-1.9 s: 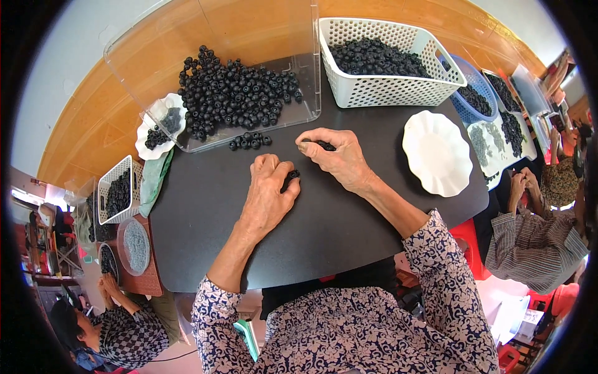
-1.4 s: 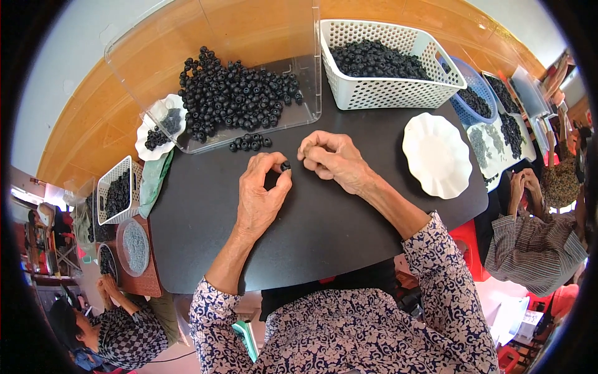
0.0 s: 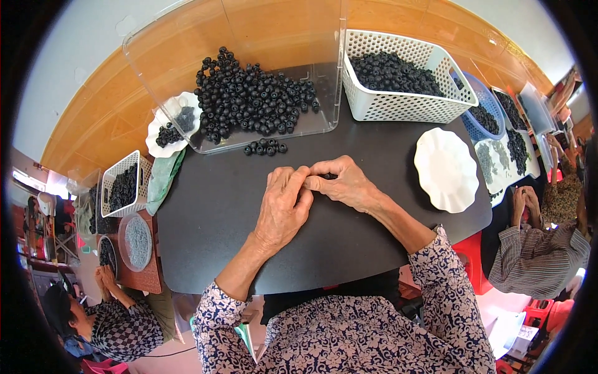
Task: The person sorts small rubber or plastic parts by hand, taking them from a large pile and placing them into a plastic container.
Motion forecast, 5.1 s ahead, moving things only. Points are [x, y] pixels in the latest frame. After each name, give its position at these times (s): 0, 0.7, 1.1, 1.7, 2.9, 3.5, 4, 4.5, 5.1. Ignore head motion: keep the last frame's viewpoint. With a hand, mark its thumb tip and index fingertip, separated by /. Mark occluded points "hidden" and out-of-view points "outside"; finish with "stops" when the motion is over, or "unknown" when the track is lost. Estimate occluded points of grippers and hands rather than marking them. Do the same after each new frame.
first handful of small black parts: [328, 176] [333, 169] [336, 166] [333, 166] [327, 176] [326, 179] [339, 159] [341, 159] [325, 173]
left hand: [304, 189]/[307, 170] [274, 158]/[272, 142] [287, 161]/[286, 146] [305, 163]/[304, 153] [300, 167]/[296, 154] [302, 173]/[298, 157] [275, 152]/[267, 141] [306, 153]/[312, 154] [308, 163]/[309, 169]
right hand: [304, 179]/[301, 180] [311, 167]/[304, 167] [325, 147]/[315, 155] [308, 173]/[302, 162] [307, 188]/[305, 174] [306, 193]/[304, 179] [318, 162]/[313, 165] [314, 165]/[315, 150] [313, 177]/[312, 162]

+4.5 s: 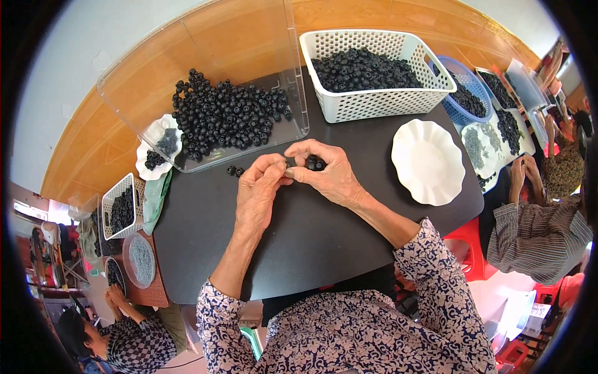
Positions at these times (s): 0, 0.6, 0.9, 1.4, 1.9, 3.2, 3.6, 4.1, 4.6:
first handful of small black parts: [315, 164] [302, 179] [311, 174] [315, 165] hidden hidden hidden [315, 182] [314, 181]
left hand: [280, 162]/[286, 162] [284, 171]/[286, 176] [236, 168]/[235, 164] [242, 171]/[236, 161] [292, 182]/[290, 169] [287, 180]/[284, 162] [287, 181]/[286, 164] [253, 170]/[249, 154] [255, 173]/[254, 167]
right hand: [290, 172]/[289, 157] [291, 183]/[288, 170] [294, 171]/[287, 168] [296, 163]/[285, 168] [295, 165]/[282, 162] [289, 163]/[291, 185] [289, 170]/[284, 180] [293, 165]/[290, 172] [291, 167]/[285, 167]

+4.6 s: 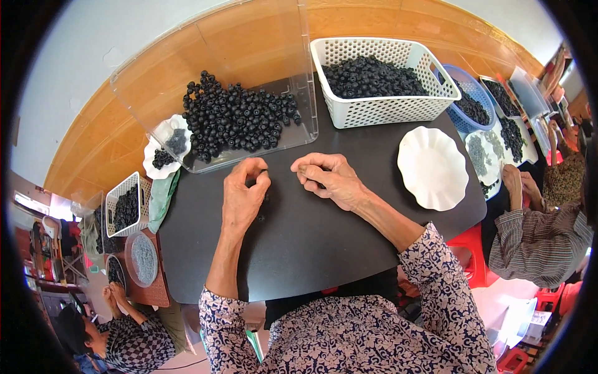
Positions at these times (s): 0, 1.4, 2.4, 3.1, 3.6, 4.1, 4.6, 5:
first handful of small black parts: [320, 184] [310, 182] [309, 186] [320, 186] [308, 180] [305, 184] [301, 183] [376, 60]
left hand: [262, 176]/[261, 170] [286, 178]/[285, 169] [281, 179]/[285, 168] [270, 178]/[264, 166] [264, 182]/[262, 180] [281, 174]/[282, 165] [275, 170]/[285, 174] [303, 190]/[302, 182]
right hand: [298, 170]/[292, 170] [290, 190]/[285, 177] [291, 202]/[286, 188] [299, 173]/[294, 174] [289, 188]/[288, 187] [287, 199]/[281, 184] [289, 189]/[286, 179] [357, 60]/[363, 45]

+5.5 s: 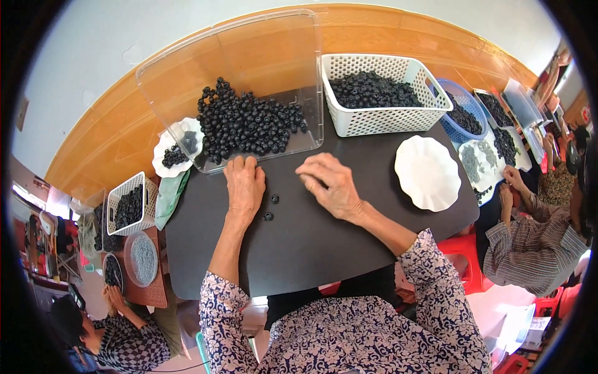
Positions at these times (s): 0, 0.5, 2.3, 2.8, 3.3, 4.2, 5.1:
small black ring part: [275, 175] [300, 184] [304, 178] hidden hidden hidden hidden
small black ring part: [274, 199] [274, 199] [274, 199] [278, 192] [299, 188] hidden hidden
small black ring part: [268, 216] [268, 216] [268, 216] hidden hidden [267, 219] [296, 187]
left hand: [259, 168]/[254, 164] [292, 177]/[294, 169] [261, 178]/[263, 176] [278, 197]/[276, 190] [289, 187]/[286, 172] [270, 224]/[267, 213] [291, 185]/[294, 177]
right hand: [304, 179]/[301, 171] [299, 193]/[296, 170] [302, 186]/[301, 173] [301, 185]/[294, 180] [297, 199]/[291, 181] [297, 187]/[294, 185] [294, 198]/[289, 182]

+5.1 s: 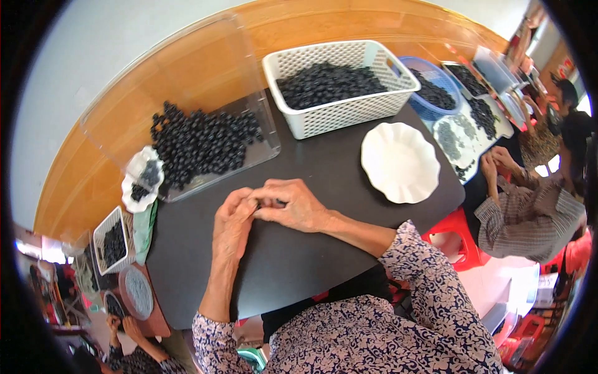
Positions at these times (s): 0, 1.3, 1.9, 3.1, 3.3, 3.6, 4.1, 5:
left hand: [253, 201]/[256, 191] [217, 185]/[225, 186] [217, 187]/[224, 190] [226, 189]/[232, 198] [225, 188]/[231, 194] [224, 185]/[231, 188] [223, 186]/[230, 189] [231, 198]/[234, 198]
right hand: [260, 214]/[250, 199] [255, 176]/[263, 196] [257, 194]/[248, 189] [260, 202]/[260, 199] [260, 204]/[259, 199] [257, 202]/[251, 197] [251, 210]/[258, 211] [253, 224]/[252, 217]

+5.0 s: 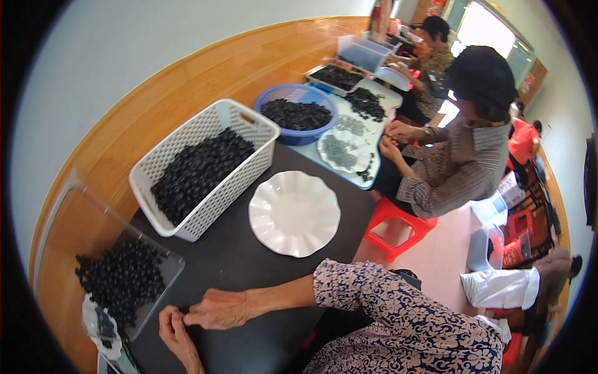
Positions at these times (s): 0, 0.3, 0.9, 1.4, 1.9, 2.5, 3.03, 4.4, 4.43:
second handful of small black parts: hidden hidden [149, 244] [143, 237] [165, 267] [178, 301] stops
left hand: [173, 312]/[176, 310] [175, 305]/[179, 303] [155, 250]/[146, 236] [154, 233]/[150, 231] [173, 260]/[168, 254] [159, 253]/[151, 241] [164, 242]/[157, 240] [180, 300]/[191, 298] [180, 300]/[192, 299]
right hand: [203, 326]/[198, 321] [205, 317]/[199, 315] [205, 307]/[194, 307] [206, 312]/[195, 311] [204, 307]/[196, 306] [202, 300]/[191, 303] [200, 295]/[187, 299] [198, 309]/[185, 300] [198, 309]/[185, 300]

